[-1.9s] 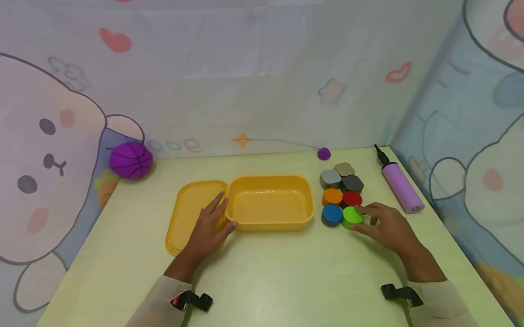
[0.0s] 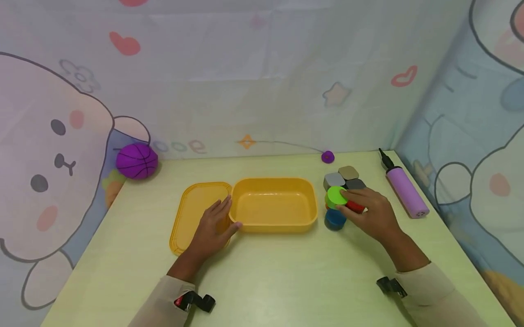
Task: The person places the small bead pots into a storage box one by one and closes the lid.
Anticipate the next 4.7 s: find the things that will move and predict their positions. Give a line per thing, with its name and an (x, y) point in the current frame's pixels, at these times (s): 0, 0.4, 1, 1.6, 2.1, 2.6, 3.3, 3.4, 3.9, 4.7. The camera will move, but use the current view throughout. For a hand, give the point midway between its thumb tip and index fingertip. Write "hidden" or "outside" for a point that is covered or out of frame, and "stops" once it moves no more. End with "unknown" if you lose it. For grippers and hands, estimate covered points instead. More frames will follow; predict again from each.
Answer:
green-lidded bead pot: (337, 197) (313, 194) (286, 192) (268, 196) (255, 198) (251, 199) (246, 197) stops
right hand: (334, 198) (311, 196) (285, 193) (266, 195) (254, 196) (251, 200) (251, 197) (252, 196) (265, 196) (299, 197)

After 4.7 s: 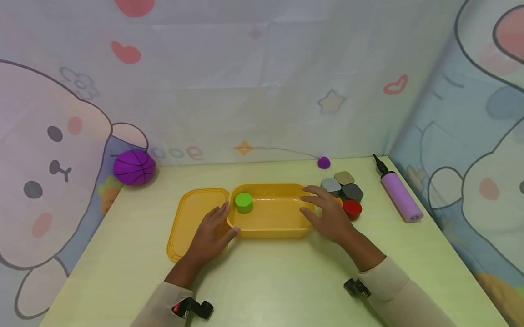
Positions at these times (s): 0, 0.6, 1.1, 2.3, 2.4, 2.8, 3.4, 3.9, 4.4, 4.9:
red-lidded bead pot: (352, 209) (352, 209) (352, 209) (352, 209) (352, 209) (352, 209) (354, 206) (352, 203) (348, 200) (334, 197)
right hand: (297, 202) (326, 201) (342, 201) (345, 207) (345, 207) (346, 206) (348, 203) (347, 202) (343, 202) (330, 200)

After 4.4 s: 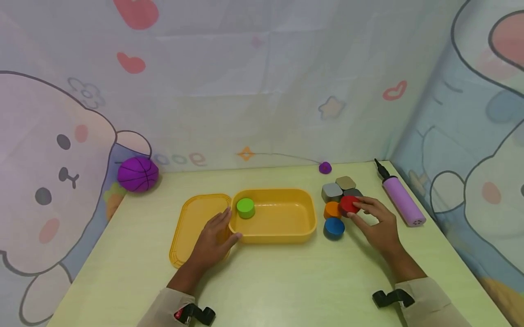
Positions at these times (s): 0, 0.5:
red-lidded bead pot: (349, 205) (335, 202)
right hand: (345, 207) (332, 205)

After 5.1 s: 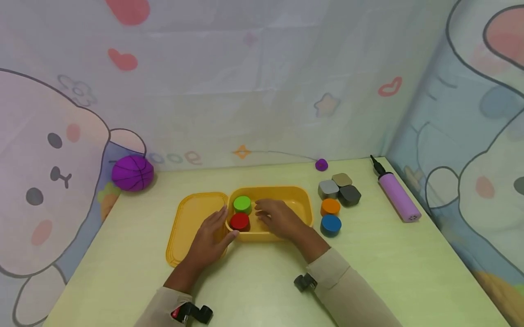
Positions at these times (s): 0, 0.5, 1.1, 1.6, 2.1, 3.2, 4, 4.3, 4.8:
right hand: (255, 210) (268, 203) (302, 198) (322, 197) (326, 202) (326, 204) (327, 202) stops

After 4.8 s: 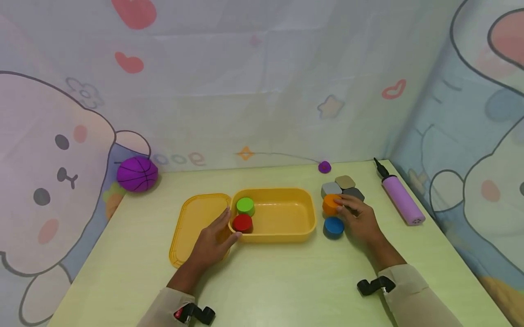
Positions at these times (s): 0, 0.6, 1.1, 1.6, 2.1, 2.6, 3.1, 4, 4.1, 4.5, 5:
orange-lidded bead pot: (332, 204) (329, 196) (323, 192) (306, 192) (287, 195) (274, 199) (270, 200) (264, 208) stops
right hand: (330, 201) (327, 196) (321, 192) (305, 193) (288, 195) (274, 198) (268, 200) (265, 205) (265, 205) (266, 204) (273, 200)

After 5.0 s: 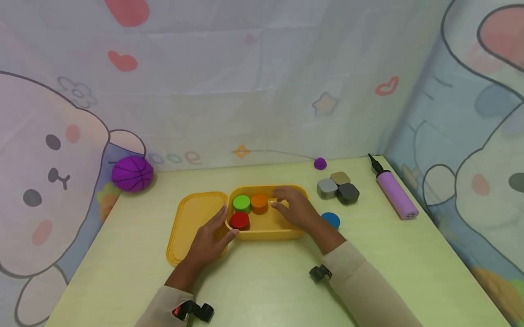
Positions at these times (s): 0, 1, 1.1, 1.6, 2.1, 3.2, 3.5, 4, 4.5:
blue-lidded bead pot: (331, 221) (331, 221) (331, 221) (331, 221) (330, 223) (329, 219) (329, 217) (329, 207) (319, 206)
right hand: (270, 197) (303, 204) (306, 205) (320, 213) (325, 218) (326, 217) (326, 215) (327, 209) (320, 208)

